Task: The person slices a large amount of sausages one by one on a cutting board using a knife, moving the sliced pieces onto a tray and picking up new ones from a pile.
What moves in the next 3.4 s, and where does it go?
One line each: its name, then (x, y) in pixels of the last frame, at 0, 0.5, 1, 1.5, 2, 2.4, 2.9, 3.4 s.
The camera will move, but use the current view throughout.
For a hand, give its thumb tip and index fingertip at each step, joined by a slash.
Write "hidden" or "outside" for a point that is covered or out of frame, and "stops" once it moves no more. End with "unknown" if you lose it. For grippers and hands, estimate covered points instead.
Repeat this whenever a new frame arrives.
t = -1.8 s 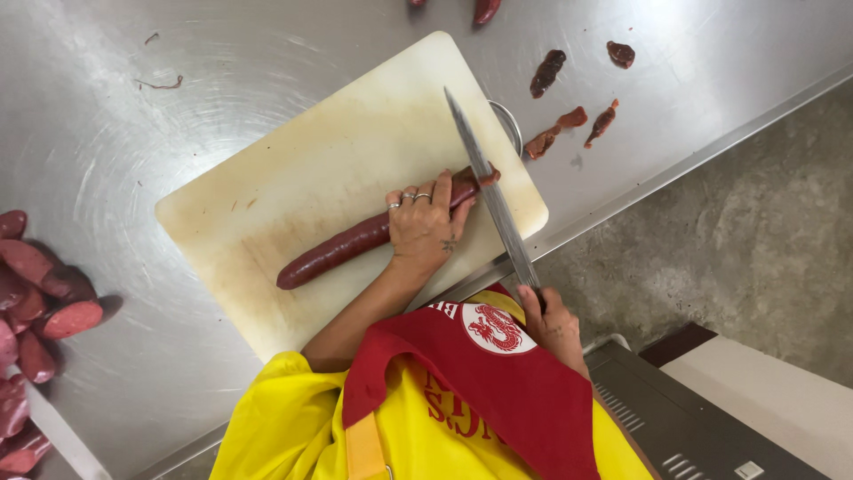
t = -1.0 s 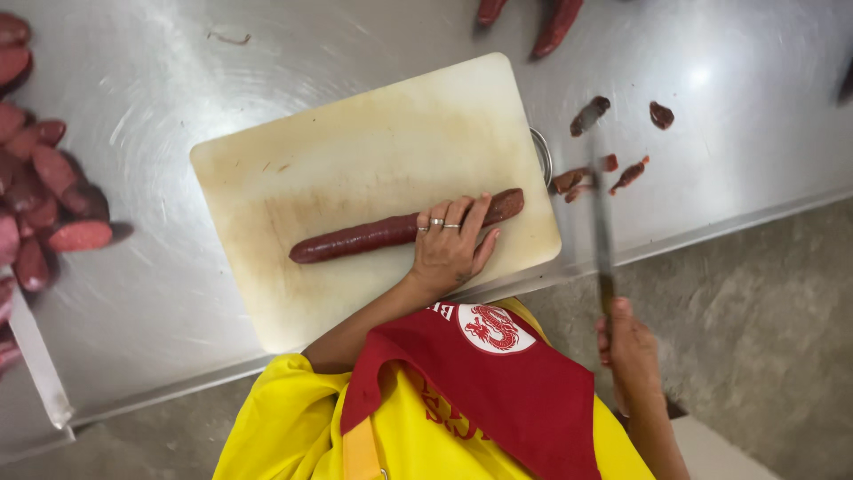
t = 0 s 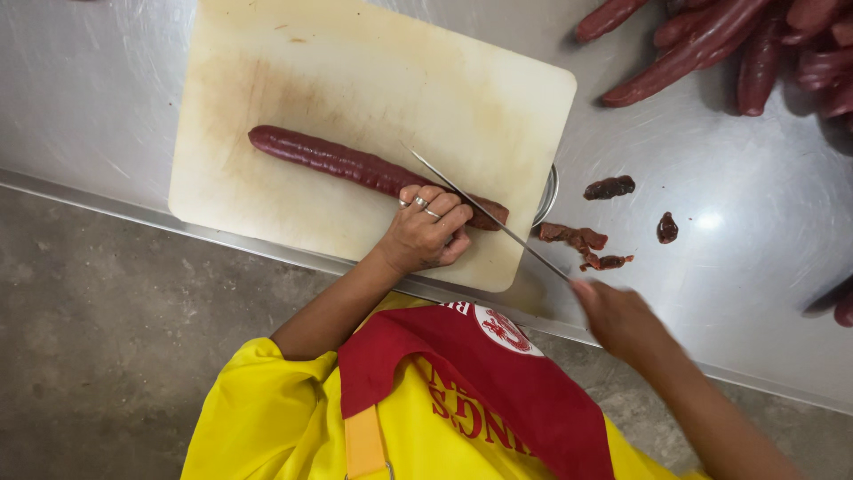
large knife with wooden handle: (513, 237) (547, 282) (414, 158) (499, 247) (501, 241) (395, 146) (476, 226) (448, 199)
long red sausage: (378, 173) (381, 172) (384, 170) (384, 172) (401, 175) (396, 172) (407, 175) (413, 171)
left hand: (460, 228)/(468, 213) (457, 227)/(458, 211) (452, 226)/(449, 206) (435, 216)/(429, 201) (421, 208)/(414, 190) (420, 206)/(414, 188) (410, 197)/(400, 178) (393, 194)/(381, 177)
right hand: (572, 285)/(570, 281) (613, 331)/(615, 364) (495, 226)/(503, 246) (561, 297)/(564, 323) (566, 306)/(575, 318) (467, 215)/(475, 233) (534, 280)/(543, 302) (511, 258)/(517, 288)

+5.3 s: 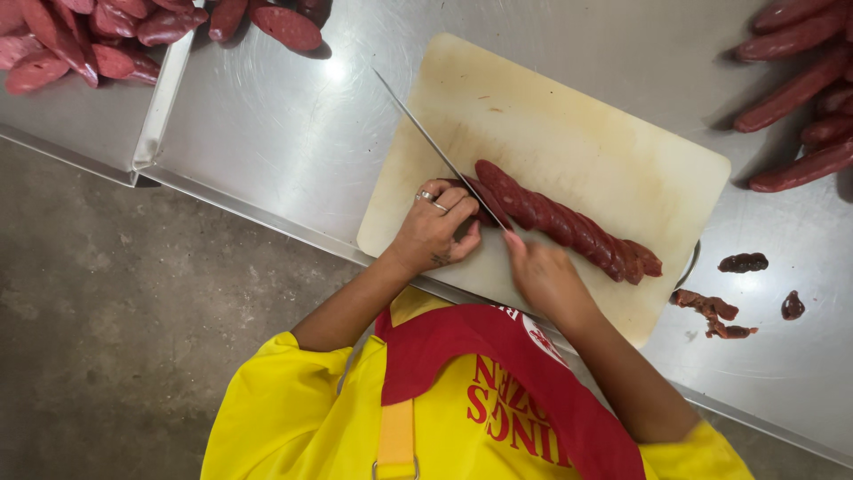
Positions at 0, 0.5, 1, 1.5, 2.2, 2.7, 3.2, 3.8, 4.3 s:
large knife with wooden handle: (457, 171) (516, 256) (431, 150) (657, 291) (548, 245) outside (701, 238) (730, 304) (698, 303)
long red sausage: (549, 219) (546, 216) (552, 216) (561, 222) (518, 154) hidden hidden hidden hidden
left hand: (473, 224)/(474, 207) (467, 215)/(465, 202) (462, 209)/(459, 197) (527, 158)/(527, 144) (554, 193)/(496, 123) outside (553, 247)/(571, 238) outside outside
right hand: (513, 249)/(521, 247) (574, 320)/(576, 342) (491, 229)/(496, 224) (676, 337)/(634, 375) (580, 260)/(561, 312) outside (638, 323)/(569, 311) (696, 365)/(630, 350) (680, 359)/(628, 346)

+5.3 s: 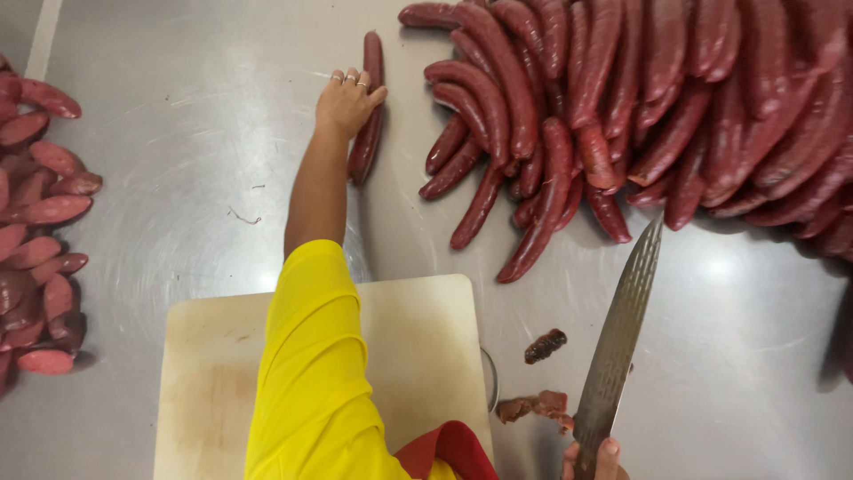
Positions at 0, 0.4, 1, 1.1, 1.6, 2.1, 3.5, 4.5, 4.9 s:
large knife with wooden handle: (612, 367) (552, 337) (524, 378) (508, 398) (480, 466) (489, 463) (478, 449) (510, 471) outside
long red sausage: (371, 107) (352, 139) (378, 365) (391, 400) (399, 448) (397, 457) (403, 478) (421, 475) (441, 474)
left hand: (368, 101)/(380, 93) (344, 166)/(368, 142) (401, 347)/(429, 322) (425, 394)/(449, 357) (437, 440)/(453, 406) (435, 447)/(458, 406) (458, 450)/(448, 402) (480, 460)/(472, 411) outside/(481, 438)
right hand: (614, 434)/(570, 447) (570, 418)/(531, 434) (548, 478)/outside outside outside outside outside outside outside

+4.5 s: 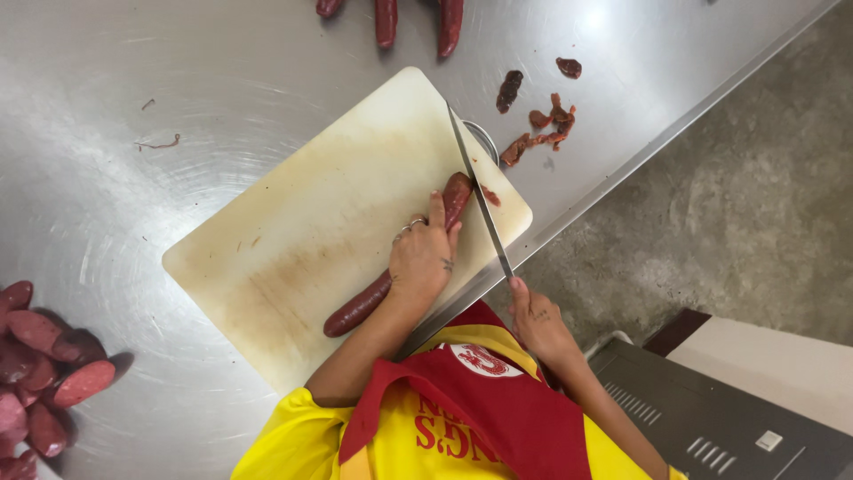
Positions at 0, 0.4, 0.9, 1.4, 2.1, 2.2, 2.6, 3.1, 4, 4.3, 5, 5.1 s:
large knife with wooden handle: (489, 220) (582, 185) (533, 191) (594, 191) (588, 203) (559, 207) (528, 206) (418, 236) (399, 246) (524, 234) (505, 237) (444, 245)
long red sausage: (411, 263) (417, 250) (412, 271) (402, 266) (405, 265) (407, 265) (414, 261) (420, 256) (422, 254) (429, 246) (432, 234) (434, 234)
left hand: (457, 225)/(432, 191) (480, 228)/(448, 205) (484, 250)/(468, 236) (482, 250)/(478, 240) (474, 248)/(465, 243) (476, 248)/(466, 243) (469, 248)/(456, 247) (468, 253)/(459, 249) (448, 264)/(437, 261) (436, 268)/(426, 264) (425, 271)/(414, 264) (426, 272)/(416, 265)
right hand: (515, 277)/(512, 313) (608, 230)/(598, 265) (627, 194)/(643, 208) (683, 169)/(704, 163) (668, 192)/(690, 197) (637, 197)/(658, 203) (616, 195)/(638, 200) (506, 220)/(528, 217) (498, 237)/(511, 228) (601, 230)/(626, 233) (583, 233)/(605, 233) (523, 241)/(538, 240)

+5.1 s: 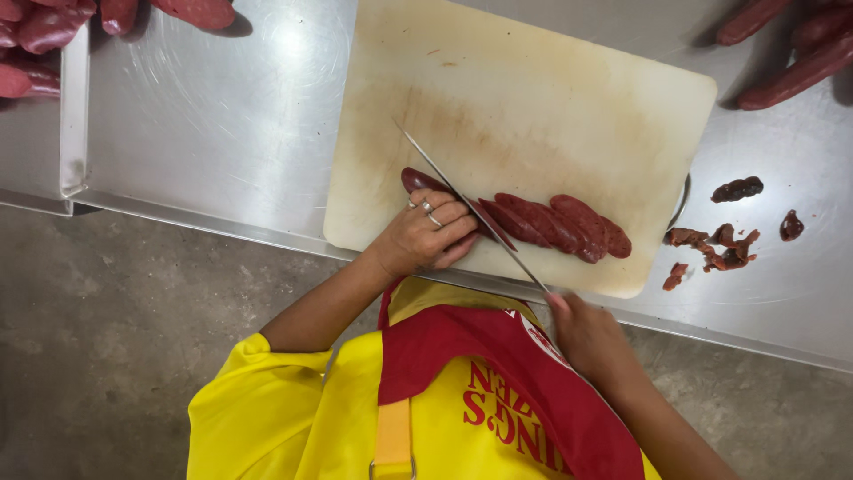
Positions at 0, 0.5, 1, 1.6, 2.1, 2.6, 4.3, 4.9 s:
large knife with wooden handle: (490, 229) (498, 235) (407, 145) (441, 188) (430, 177) (635, 275) (456, 13) (510, 67)
long red sausage: (514, 219) (514, 210) (508, 207) (513, 209) (519, 215) (550, 215) hidden hidden
left hand: (469, 236)/(475, 224) (448, 226)/(452, 212) (443, 222)/(447, 206) (430, 208)/(431, 191) (432, 201)/(429, 188) (494, 168)/(485, 142) outside unknown
right hand: (554, 297)/(557, 306) (558, 302)/(559, 316) (472, 226)/(489, 244) (492, 279)/(495, 270) (484, 236)/(497, 262) (661, 316)/(626, 357) (480, 85)/(445, 129) (521, 143)/(481, 174)

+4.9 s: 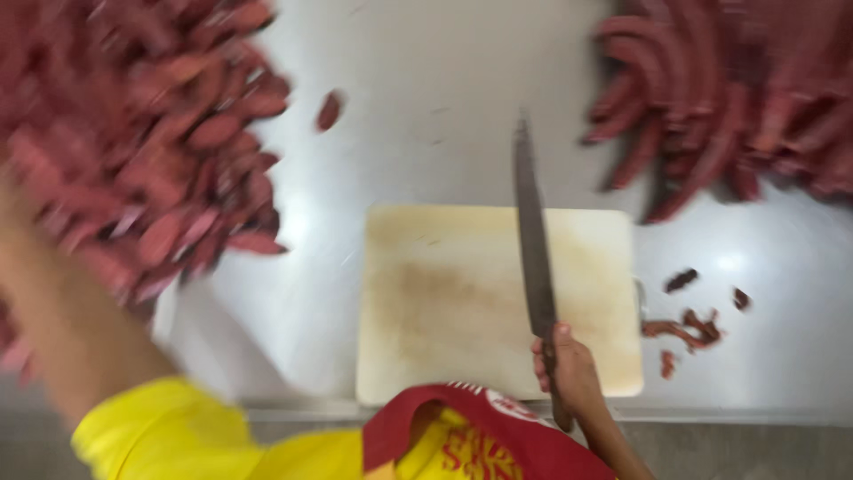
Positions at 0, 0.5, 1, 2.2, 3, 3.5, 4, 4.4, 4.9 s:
large knife with wooden handle: (537, 267) (682, 305) (769, 360) (692, 361) (685, 410) (585, 340) (541, 318) (629, 388) (517, 301)
long red sausage: hidden hidden (743, 45) (561, 323) (506, 305) (508, 306) (502, 306) (506, 305) (510, 307)
right hand: (565, 322)/(537, 349) (688, 391)/(669, 400) (763, 421)/(734, 422) (742, 420)/(721, 433) (776, 460)/outside (661, 386)/(674, 411) (612, 370)/(619, 387) (706, 437)/(722, 468) (593, 359)/(587, 351)

